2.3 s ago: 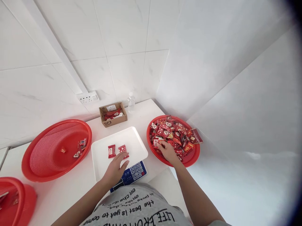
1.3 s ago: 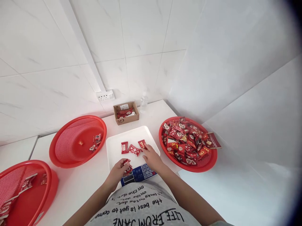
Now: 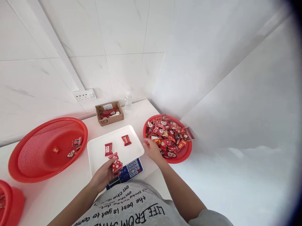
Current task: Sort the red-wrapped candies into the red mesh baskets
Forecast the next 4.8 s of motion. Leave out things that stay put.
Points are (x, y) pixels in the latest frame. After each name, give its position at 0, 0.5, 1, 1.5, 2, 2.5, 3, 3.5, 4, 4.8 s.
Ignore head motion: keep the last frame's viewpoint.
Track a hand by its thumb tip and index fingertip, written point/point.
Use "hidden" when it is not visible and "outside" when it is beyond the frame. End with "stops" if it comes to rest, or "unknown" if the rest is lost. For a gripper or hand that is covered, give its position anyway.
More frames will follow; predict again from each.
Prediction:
red polka-dot candy: (117, 166) (115, 168) (113, 168) (115, 168) (112, 168) (108, 162) (112, 169) (113, 170) (111, 170) (111, 171)
red candy with white label: (114, 158) (112, 159) (112, 160) (113, 159) (109, 160) (103, 155) (112, 160) (113, 161) stops
red candy with gold lettering: (126, 140) (126, 140) (126, 140) (126, 140) (126, 140) (118, 146) stops
dark red candy with white emblem: hidden hidden hidden (163, 137) (117, 159) stops
left hand: (118, 158)/(118, 160) (116, 159)/(117, 162) (115, 160)/(116, 163) (115, 160)/(117, 164) (112, 160)/(114, 163) (108, 155)/(109, 155) (115, 161)/(115, 162) stops
right hand: (144, 144)/(143, 140) (154, 144)/(153, 143) (159, 135)/(160, 131) (161, 136)/(159, 135) (127, 151)/(124, 144) (128, 149)/(123, 144) (168, 147)/(170, 139) (168, 146)/(165, 141) (152, 135)/(154, 128) (155, 140)/(155, 145)

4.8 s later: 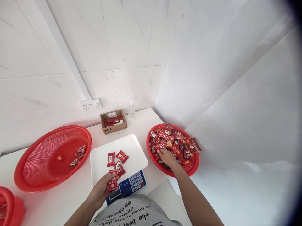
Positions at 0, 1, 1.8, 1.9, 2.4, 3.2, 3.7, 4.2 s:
red polka-dot candy: (113, 184) (111, 182) (105, 170) (106, 170) (106, 171) (105, 174) (107, 170) (118, 192)
red candy with white label: (114, 174) (112, 172) hidden hidden hidden hidden hidden (122, 179)
red candy with gold lettering: (122, 156) (122, 156) (124, 155) (125, 155) (128, 156) (130, 161) stops
red and gold patterned candy: hidden (150, 145) (114, 158) stops
left hand: (117, 174)/(116, 173) (115, 173)/(115, 166) (106, 174)/(106, 160) (107, 173)/(107, 159) (114, 172)/(116, 156) (105, 177)/(104, 162) (111, 173)/(110, 160) (123, 181)/(125, 179)
right hand: (159, 150)/(159, 155) (151, 147)/(151, 143) (129, 164)/(122, 159) (130, 162)/(124, 158) (130, 164)/(123, 161) (132, 170)/(126, 162) (128, 167)/(122, 160) (122, 182)/(121, 177)

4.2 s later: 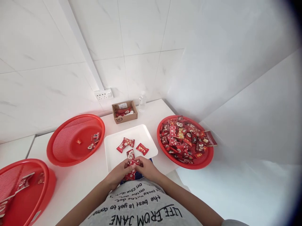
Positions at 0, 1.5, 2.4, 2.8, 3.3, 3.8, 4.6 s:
red polka-dot candy: (131, 174) (143, 160) (147, 159) (145, 163) (151, 154) (147, 154) (148, 162)
red candy with white label: (134, 163) (126, 158) (136, 133) (137, 133) (135, 139) stops
red and gold patterned candy: (129, 142) (129, 142) (134, 147) (136, 147) (135, 147) (133, 146) (131, 143)
left hand: (136, 164)/(137, 163) (130, 159)/(129, 149) (134, 152)/(137, 144) (138, 139)/(140, 134) (133, 152)/(136, 144) (131, 161)/(132, 146) (138, 155)/(138, 142)
right hand: (134, 166)/(132, 162) (146, 155)/(148, 157) (150, 155)/(152, 156) (148, 157)/(150, 158) (149, 151)/(147, 149) (144, 154)/(141, 151) (145, 161)/(143, 158)

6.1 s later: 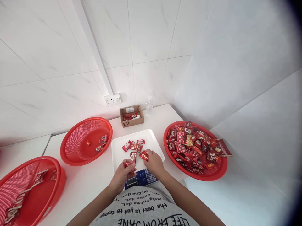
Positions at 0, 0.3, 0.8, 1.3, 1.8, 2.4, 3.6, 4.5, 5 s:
red polka-dot candy: (131, 168) (131, 162) (131, 162) (132, 163) (134, 167) (129, 163) hidden (122, 148) (124, 152)
red candy with gold lettering: (144, 156) (143, 161) (141, 162) (140, 165) (144, 166) (145, 163) (141, 156) stops
left hand: (135, 162)/(133, 164) (138, 160)/(138, 160) (140, 161)/(139, 161) (138, 161)/(140, 161) (142, 168)/(143, 170) (137, 163)/(137, 165) (129, 146)/(130, 143) (126, 149)/(125, 149) (132, 152)/(130, 151)
right hand: (145, 159)/(145, 152) (143, 168)/(143, 156) (143, 162)/(143, 166) (143, 161)/(143, 164) (144, 160)/(145, 165) (146, 158)/(149, 165) (143, 143)/(140, 141) (140, 149)/(136, 147) (132, 149)/(131, 148)

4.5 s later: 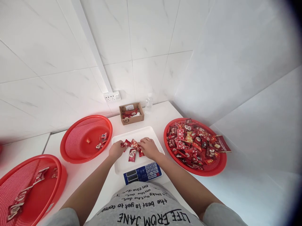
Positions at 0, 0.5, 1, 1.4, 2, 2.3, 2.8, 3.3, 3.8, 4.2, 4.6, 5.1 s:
red polka-dot candy: (123, 145) (125, 149) (122, 149) (118, 154) (124, 148) (126, 147) (125, 147) (130, 150) (130, 152) (130, 158) stops
red and gold patterned candy: (135, 144) (135, 145) (138, 148) (135, 145) (134, 146) (136, 145) (139, 141) (140, 149) (139, 158) (139, 162) (140, 156) (137, 146)
left hand: (127, 146)/(125, 146) (133, 149)/(130, 148) (129, 148)/(129, 150) (125, 149)/(123, 152) (127, 149)/(126, 146) (129, 148)/(131, 142) (133, 147)/(131, 142) (138, 151)/(136, 148) (138, 152)/(137, 153) (138, 158)/(135, 161) (136, 157)/(134, 161) (130, 161)/(132, 154)
right hand: (141, 146)/(137, 144) (132, 146)/(132, 146) (138, 143)/(137, 145) (147, 146)/(143, 142) (135, 151)/(136, 145) (138, 148)/(137, 143) (139, 146)/(137, 140) (140, 147)/(138, 146) (139, 153)/(142, 158) (138, 160)/(138, 158) (141, 156)/(141, 153) (143, 146)/(140, 140)

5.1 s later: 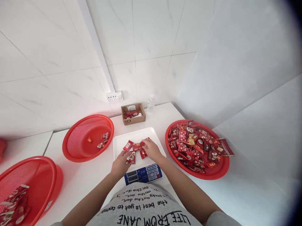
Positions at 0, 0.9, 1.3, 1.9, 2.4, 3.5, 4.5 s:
left hand: (130, 161)/(132, 154) (132, 162)/(134, 155) (127, 149)/(129, 144) (129, 145)/(133, 141) (126, 145)/(131, 141) (124, 145)/(133, 142) (127, 151)/(136, 145)
right hand: (143, 147)/(141, 141) (143, 156)/(146, 153) (149, 144)/(146, 140) (151, 145)/(148, 142) (150, 146)/(148, 142) (148, 146)/(145, 143) (147, 146)/(143, 144)

